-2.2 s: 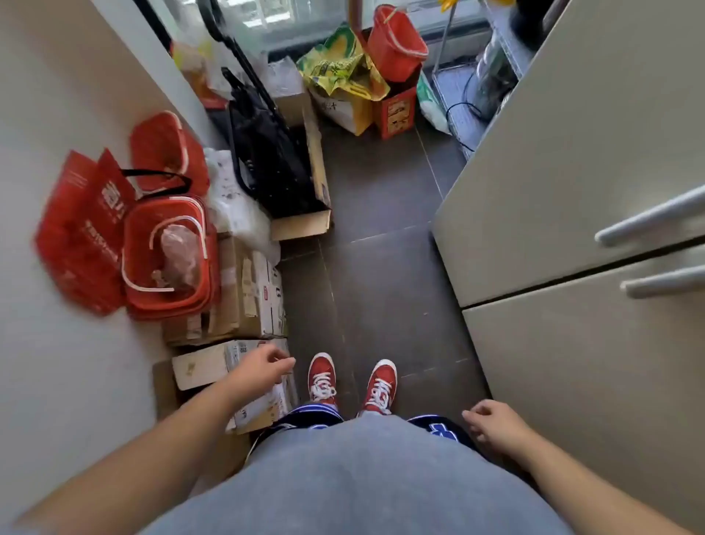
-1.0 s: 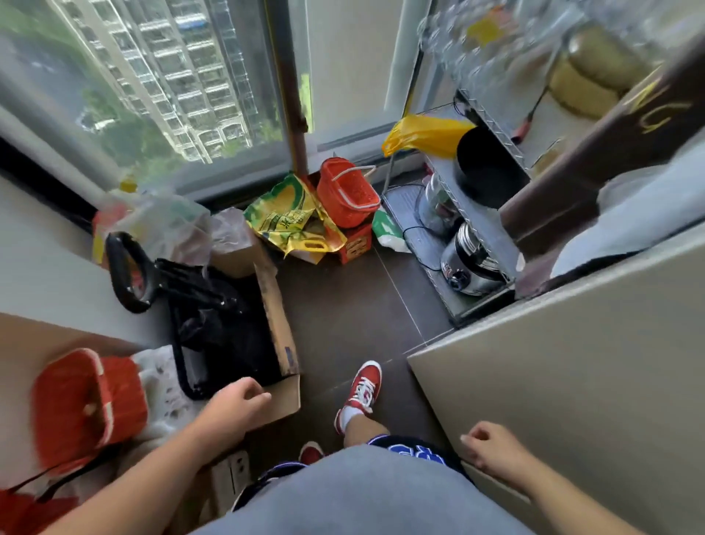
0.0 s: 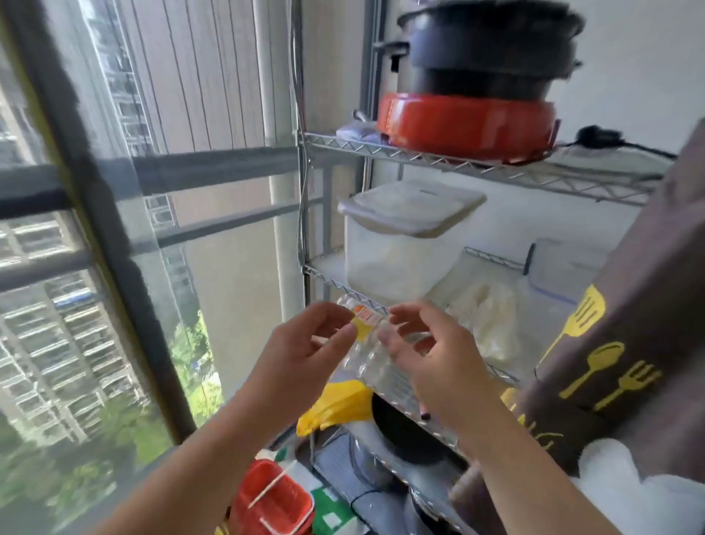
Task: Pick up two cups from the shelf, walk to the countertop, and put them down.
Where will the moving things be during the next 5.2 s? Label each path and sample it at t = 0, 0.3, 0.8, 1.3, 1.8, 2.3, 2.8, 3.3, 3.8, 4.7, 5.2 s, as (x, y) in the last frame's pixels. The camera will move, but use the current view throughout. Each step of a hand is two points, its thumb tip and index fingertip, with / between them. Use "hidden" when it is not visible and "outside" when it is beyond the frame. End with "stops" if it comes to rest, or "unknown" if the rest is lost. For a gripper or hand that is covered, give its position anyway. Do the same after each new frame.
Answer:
white patterned handleless cup: hidden outside outside outside outside outside (360, 85) (447, 362) outside hidden hidden
white patterned handleless cup: hidden outside outside outside outside outside (501, 106) (555, 475) hidden hidden hidden
left hand: (354, 330)/(356, 324) (364, 162)/(362, 156) outside outside outside outside (379, 115)/(392, 83) (433, 396)/(465, 340) outside unknown
right hand: (383, 332)/(386, 315) (393, 149)/(404, 130) outside outside outside outside (445, 128)/(513, 93) (484, 471)/(581, 446) unknown

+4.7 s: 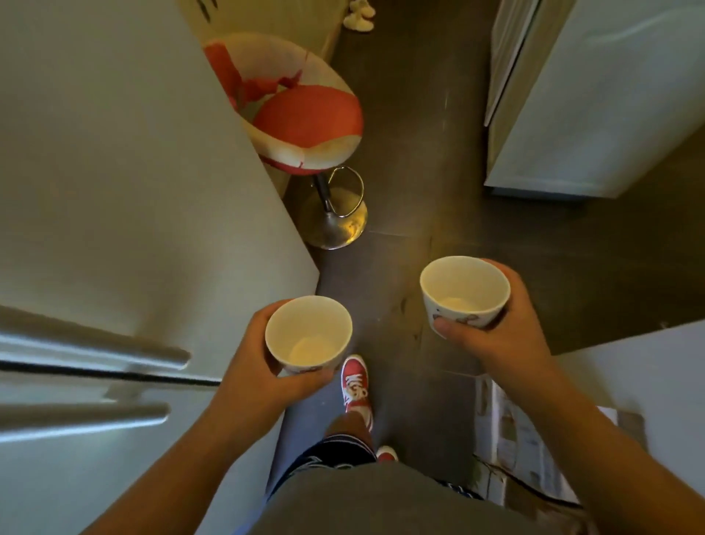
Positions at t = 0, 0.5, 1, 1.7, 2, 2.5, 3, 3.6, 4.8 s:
white patterned handleless cup: (308, 336) (424, 168) (593, 91) (697, 33) outside outside outside outside outside
white patterned handleless cup: (464, 296) (559, 156) (697, 151) outside outside outside outside outside outside
left hand: (320, 371)/(295, 304) (445, 159)/(436, 116) (641, 56)/(639, 29) outside outside outside outside outside outside
right hand: (436, 324)/(473, 262) (535, 154)/(580, 124) (674, 129)/outside outside outside outside outside outside outside

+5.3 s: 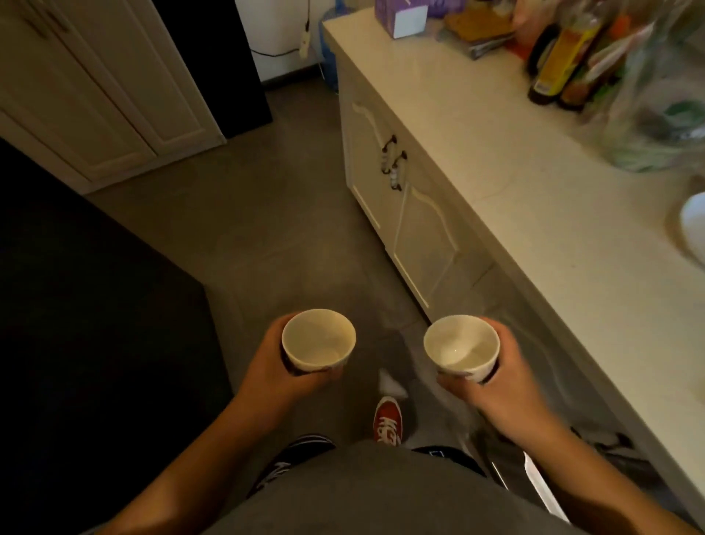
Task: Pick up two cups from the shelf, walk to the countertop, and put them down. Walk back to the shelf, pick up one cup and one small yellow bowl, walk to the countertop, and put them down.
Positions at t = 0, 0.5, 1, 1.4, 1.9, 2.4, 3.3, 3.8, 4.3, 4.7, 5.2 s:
white patterned handleless cup: (318, 342) (252, 223) (323, 108) (385, 45) (425, 21) (442, 36) (452, 43) stops
white patterned handleless cup: (462, 349) (368, 193) (420, 144) (455, 85) (473, 64) (478, 74) (487, 82) (483, 87) stops
left hand: (340, 374)/(310, 314) (271, 245)/(246, 204) (328, 128)/(323, 100) (389, 65)/(386, 38) (425, 41)/(430, 11) (436, 51)/(449, 29) (445, 58)/(456, 34) (413, 66)/(420, 52) (414, 66)/(422, 48) (410, 63)/(419, 50) (392, 93)/(393, 101)
right hand: (438, 384)/(466, 322) (346, 211)/(367, 162) (394, 155)/(423, 113) (434, 83)/(465, 59) (447, 60)/(488, 37) (451, 60)/(504, 52) (460, 71)/(510, 60) (456, 75)/(506, 68) (458, 82)/(507, 68) (456, 82)/(514, 71) (410, 134)/(405, 130)

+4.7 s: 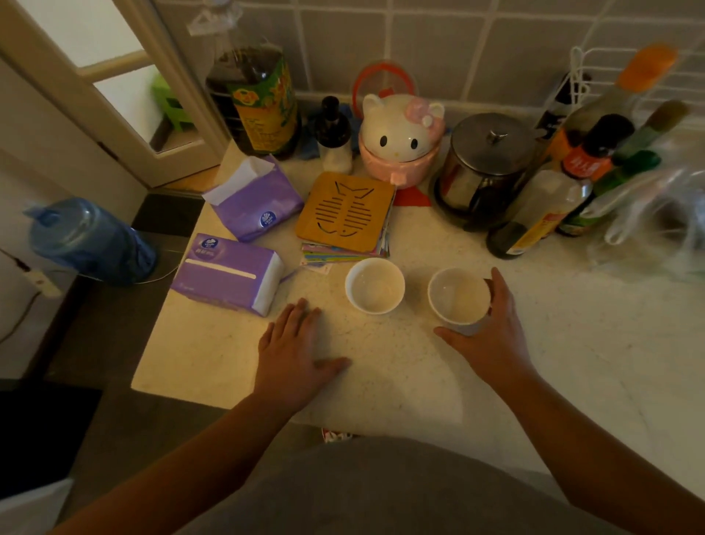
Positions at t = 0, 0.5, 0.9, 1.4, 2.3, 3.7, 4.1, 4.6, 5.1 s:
left hand: (349, 356)/(317, 306) (402, 450)/(402, 444) (456, 534)/(450, 524) outside outside outside outside unknown
right hand: (432, 330)/(489, 268) (498, 489)/(497, 499) outside outside outside outside unknown

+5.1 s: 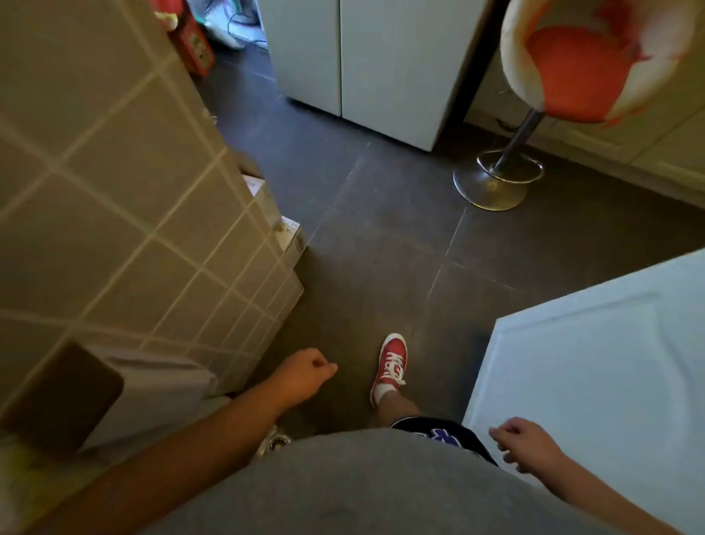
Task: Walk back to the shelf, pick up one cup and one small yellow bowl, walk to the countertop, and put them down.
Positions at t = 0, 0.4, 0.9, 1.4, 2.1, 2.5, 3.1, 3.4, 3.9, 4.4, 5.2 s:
left hand: (335, 365)/(329, 371) (324, 286)/(321, 291) (320, 197)/(315, 203) (354, 85)/(349, 93) (289, 99)/(290, 104) (217, 25)/(217, 32) outside outside outside outside outside
right hand: (492, 436)/(502, 449) (482, 275)/(492, 285) (446, 154)/(452, 161) (479, 103)/(487, 106) (335, 11)/(341, 10) outside outside outside outside outside outside

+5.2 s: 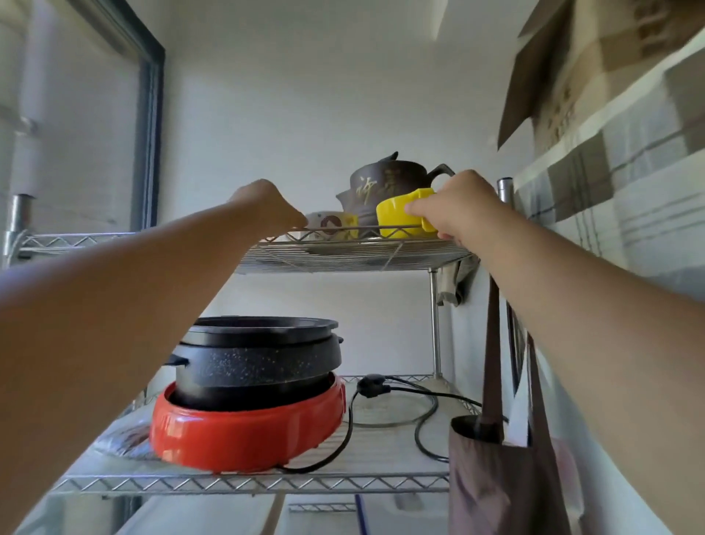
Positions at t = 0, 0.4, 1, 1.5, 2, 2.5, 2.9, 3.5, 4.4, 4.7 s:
white cartoon mug with handle: (328, 227) (338, 218) (353, 205) (342, 193) (317, 457) outside outside hidden hidden hidden
small yellow bowl with handle: (405, 215) (406, 216) (414, 205) (434, 181) (488, 449) outside hidden hidden hidden hidden
right hand: (405, 206)/(433, 205) (407, 206)/(413, 215) (429, 183)/(430, 201) (456, 164)/(457, 182) (539, 457)/outside outside unknown

